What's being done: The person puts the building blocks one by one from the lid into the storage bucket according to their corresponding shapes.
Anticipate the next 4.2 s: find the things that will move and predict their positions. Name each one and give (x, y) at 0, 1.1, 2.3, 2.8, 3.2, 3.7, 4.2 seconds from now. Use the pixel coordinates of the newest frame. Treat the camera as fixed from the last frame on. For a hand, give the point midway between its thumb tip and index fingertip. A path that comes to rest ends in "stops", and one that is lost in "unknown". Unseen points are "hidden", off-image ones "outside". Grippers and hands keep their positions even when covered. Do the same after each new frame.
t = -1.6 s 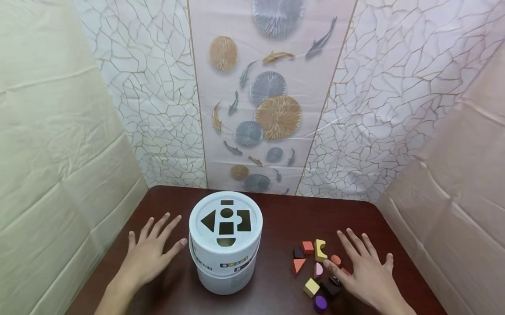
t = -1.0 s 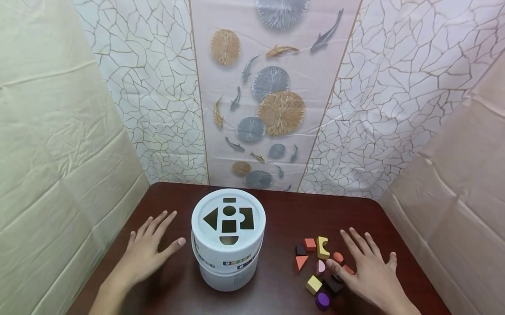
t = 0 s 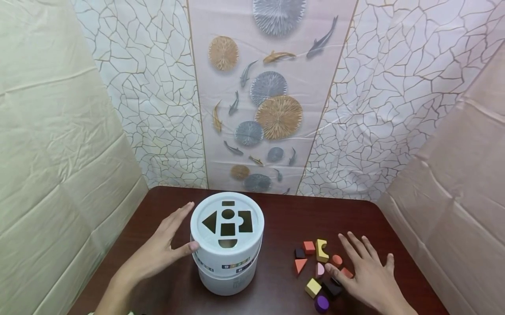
right hand: (337, 247) (337, 251) (326, 247) stops

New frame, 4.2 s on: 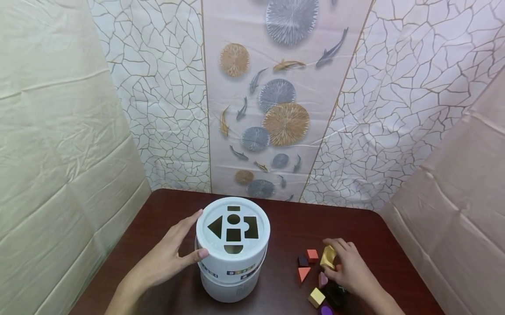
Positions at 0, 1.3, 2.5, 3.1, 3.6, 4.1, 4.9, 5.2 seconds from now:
yellow arch block: (328, 257) (321, 248) (302, 233) (286, 224) (272, 219) (260, 217) (252, 222) (249, 227)
right hand: (327, 255) (321, 248) (303, 232) (289, 223) (274, 219) (260, 217) (254, 220) (253, 220)

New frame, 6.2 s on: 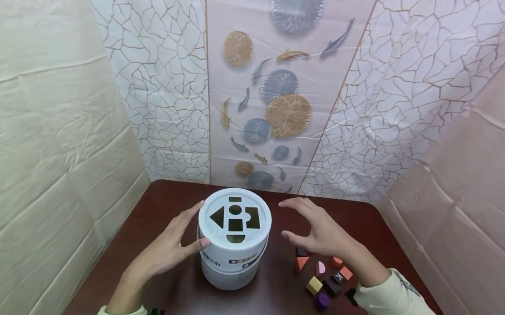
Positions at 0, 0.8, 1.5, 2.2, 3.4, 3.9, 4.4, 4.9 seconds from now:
pink semicircle block: (320, 268) (320, 268) (320, 268) (320, 268) (322, 270) (322, 269) (322, 264) (326, 254)
right hand: (286, 219) (304, 231) (319, 241) (323, 252) (324, 269) (324, 268) (324, 265) (327, 254)

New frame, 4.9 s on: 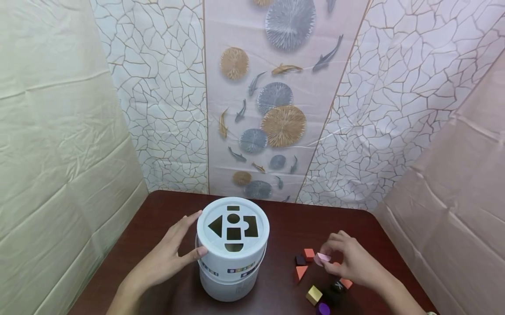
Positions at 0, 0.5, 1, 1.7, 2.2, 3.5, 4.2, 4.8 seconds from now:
pink semicircle block: (322, 259) (314, 253) (304, 247) (288, 241) (274, 240) (248, 240) (235, 241) (233, 242)
right hand: (325, 260) (318, 254) (307, 249) (292, 242) (279, 242) (254, 242) (241, 241) (238, 245)

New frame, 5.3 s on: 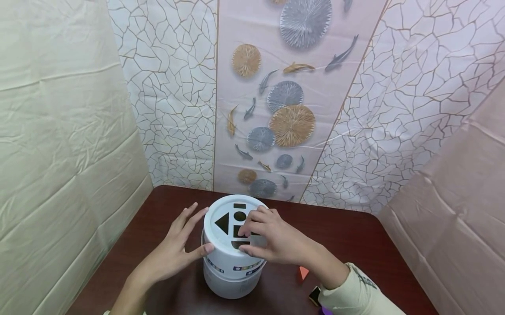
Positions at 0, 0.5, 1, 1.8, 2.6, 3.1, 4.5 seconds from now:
right hand: (246, 244) (258, 244) (281, 246) (307, 251) (341, 262) (347, 268) (341, 263)

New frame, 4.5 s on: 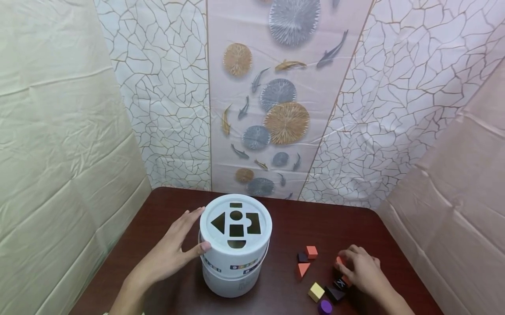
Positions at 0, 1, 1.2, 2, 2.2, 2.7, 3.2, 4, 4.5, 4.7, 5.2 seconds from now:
orange cylinder block: (340, 262) (335, 253) (333, 252) (321, 247) (318, 244) (309, 241) (298, 236) (288, 234) (279, 230) (274, 227) (264, 224)
right hand: (339, 259) (335, 250) (333, 250) (323, 245) (320, 243) (312, 239) (302, 234) (292, 230) (282, 227) (277, 224) (269, 221)

